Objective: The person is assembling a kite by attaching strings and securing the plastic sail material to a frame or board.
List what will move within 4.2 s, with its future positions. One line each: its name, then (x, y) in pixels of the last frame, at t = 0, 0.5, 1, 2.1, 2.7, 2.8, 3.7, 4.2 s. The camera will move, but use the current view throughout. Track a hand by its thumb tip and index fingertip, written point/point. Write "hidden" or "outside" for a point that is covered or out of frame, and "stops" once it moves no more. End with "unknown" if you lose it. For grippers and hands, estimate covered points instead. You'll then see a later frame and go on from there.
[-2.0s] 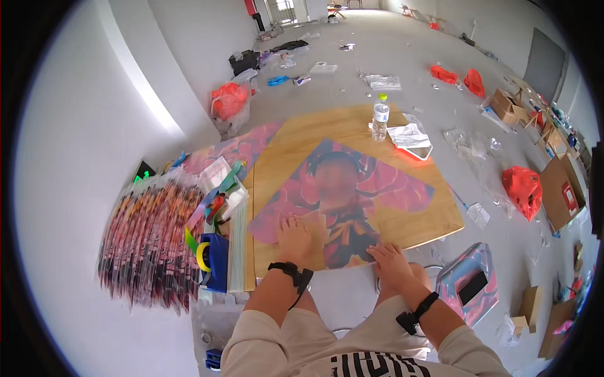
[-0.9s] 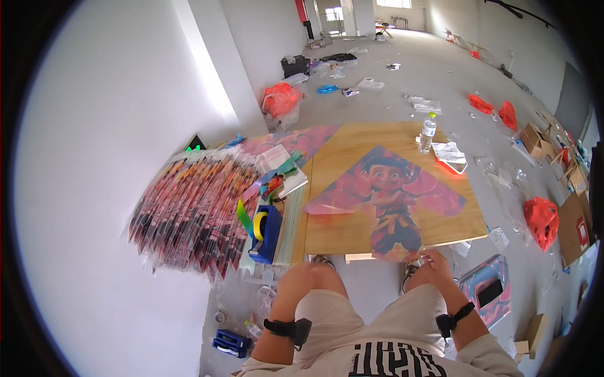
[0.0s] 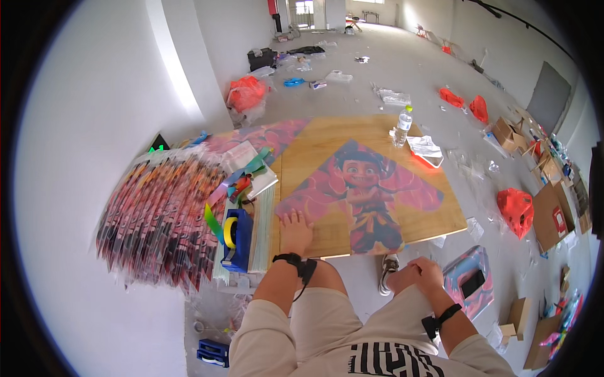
thin pale kite rod: hidden hidden hidden hidden hidden hidden (364, 214) (341, 206)
left hand: (311, 224)/(299, 211) (295, 225)/(283, 215) (298, 228)/(287, 212) (266, 261)/(260, 257) (260, 254)/(254, 252) (258, 256)/(252, 254) (342, 305)/(342, 306) (353, 289)/(355, 290)
right hand: (416, 268)/(412, 265) (418, 265)/(414, 263) (417, 266)/(414, 265) (412, 266)/(409, 265) (412, 267)/(409, 267) (412, 267)/(409, 267) (400, 271)/(396, 269) (362, 297)/(362, 295)

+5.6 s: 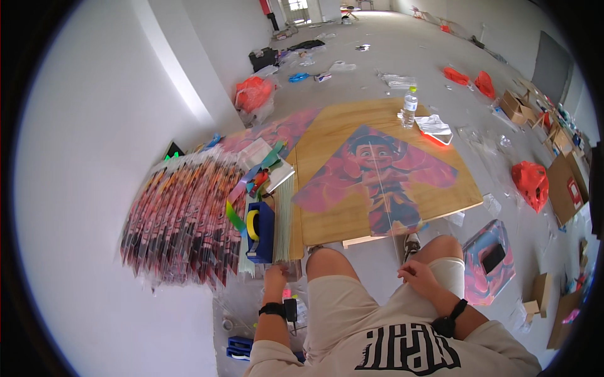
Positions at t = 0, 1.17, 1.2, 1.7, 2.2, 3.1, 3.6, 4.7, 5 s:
thin pale kite rod: (385, 203) (324, 277) (324, 277) (324, 278) (323, 277) (325, 277) (358, 236) (378, 172) (377, 170)
left hand: (286, 272)/(286, 268) (255, 263)/(253, 257) (255, 264)/(254, 257) (250, 264)/(251, 255) (253, 263)/(251, 251) (251, 254)/(246, 254) (317, 189)/(311, 190) (371, 170)/(372, 159) (374, 170)/(374, 159)
right hand: (401, 273)/(401, 272) (394, 288)/(392, 286) (394, 288)/(392, 286) (393, 288)/(392, 287) (393, 288)/(392, 286) (391, 292)/(388, 289) (396, 282)/(396, 277) (391, 222)/(390, 218) (389, 217)/(389, 214)

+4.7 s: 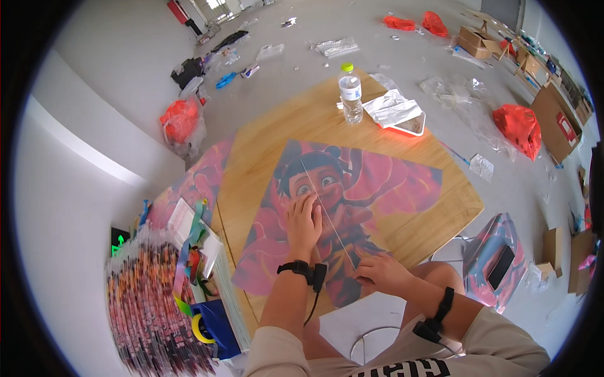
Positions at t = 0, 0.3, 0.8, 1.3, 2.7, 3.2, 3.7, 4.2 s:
thin pale kite rod: (327, 214) (324, 211) (321, 205) (321, 203) (316, 189) stops
left hand: (318, 209)/(315, 193) (322, 209)/(317, 192) (321, 202)/(314, 187) (323, 203)/(313, 184) (325, 203)/(313, 183) (325, 203)/(313, 183) (325, 204)/(310, 181) (323, 203)/(308, 181)
right hand: (361, 281)/(359, 278) (357, 275)/(355, 272) (357, 270)/(354, 264) (354, 268)/(347, 256) (345, 245)/(345, 239) (346, 243)/(346, 240) (347, 241)/(347, 240) (350, 241)/(348, 236)

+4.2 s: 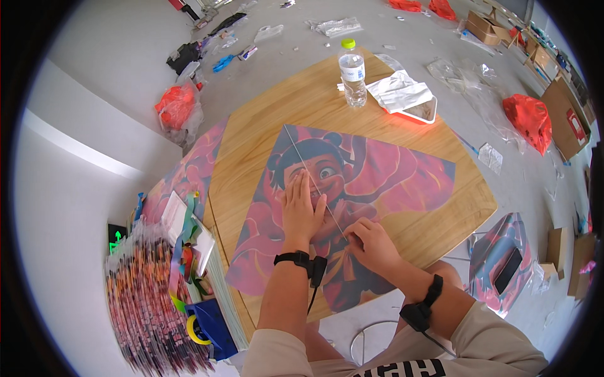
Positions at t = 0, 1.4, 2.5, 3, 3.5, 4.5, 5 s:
small piece of clear tape: hidden hidden (203, 329) outside outside hidden hidden
left hand: (322, 197)/(305, 172) (218, 348)/(212, 345) (204, 330)/(210, 331) outside/(209, 368) outside outside outside
right hand: (352, 240)/(349, 235) (429, 303)/(424, 302) (419, 308)/(414, 306) (415, 316)/(411, 316) (399, 316)/(394, 313) (222, 347)/(232, 347) (232, 347)/(239, 345)

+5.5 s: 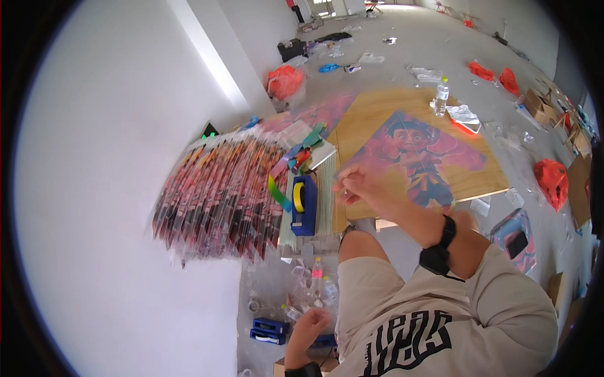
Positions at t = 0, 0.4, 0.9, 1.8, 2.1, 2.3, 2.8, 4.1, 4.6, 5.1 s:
small piece of clear tape: hidden hidden (495, 215) (507, 168) (523, 147) (525, 136) (502, 132) (414, 78) (399, 95) (398, 106)
small piece of clear tape: (340, 181) (485, 111) (489, 220) hidden hidden hidden hidden hidden hidden (424, 166)
left hand: (329, 319)/(326, 315) (387, 281)/(384, 275) (481, 223)/(486, 203) (448, 178)/(449, 166) (428, 158)/(422, 147) (421, 146)/(407, 131) (429, 140)/(421, 127) (394, 89)/(389, 88) (387, 103)/(384, 104) (390, 110)/(388, 111)
right hand: (346, 179)/(341, 178) (483, 131)/(482, 118) (497, 228)/(491, 221) (425, 272)/(417, 267) (431, 271)/(425, 270) (433, 270)/(427, 266) (429, 272)/(427, 268) (448, 228)/(443, 226) (441, 184)/(432, 185) (443, 167)/(423, 173)

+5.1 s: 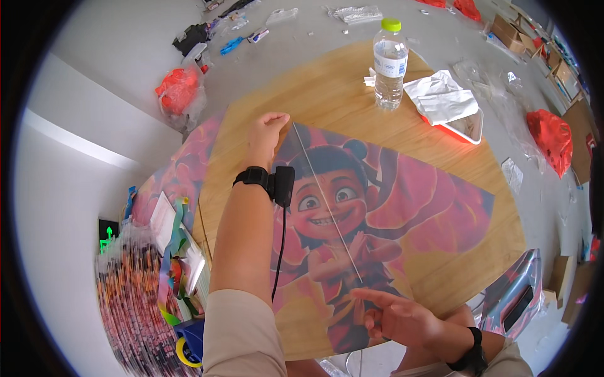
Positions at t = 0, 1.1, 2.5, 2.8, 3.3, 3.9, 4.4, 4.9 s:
small piece of clear tape: (289, 117) (292, 122) (293, 123) (290, 131) stops
small piece of clear tape: (355, 291) (354, 287) (346, 287) (339, 289) (351, 271) (359, 278) stops
left hand: (285, 116)/(284, 117) (288, 118)/(285, 120) (287, 120)/(267, 110) (238, 119)/(233, 117) (270, 333)/(265, 323) (353, 315)/(346, 303) (358, 278)/(354, 254) (352, 279)/(349, 257)
right hand: (395, 306)/(356, 296) (394, 299)/(355, 290) (378, 301)/(344, 291) (370, 299)/(339, 291) (379, 275)/(351, 266) (390, 273)/(371, 276) (399, 273)/(378, 276) (396, 274)/(372, 279)

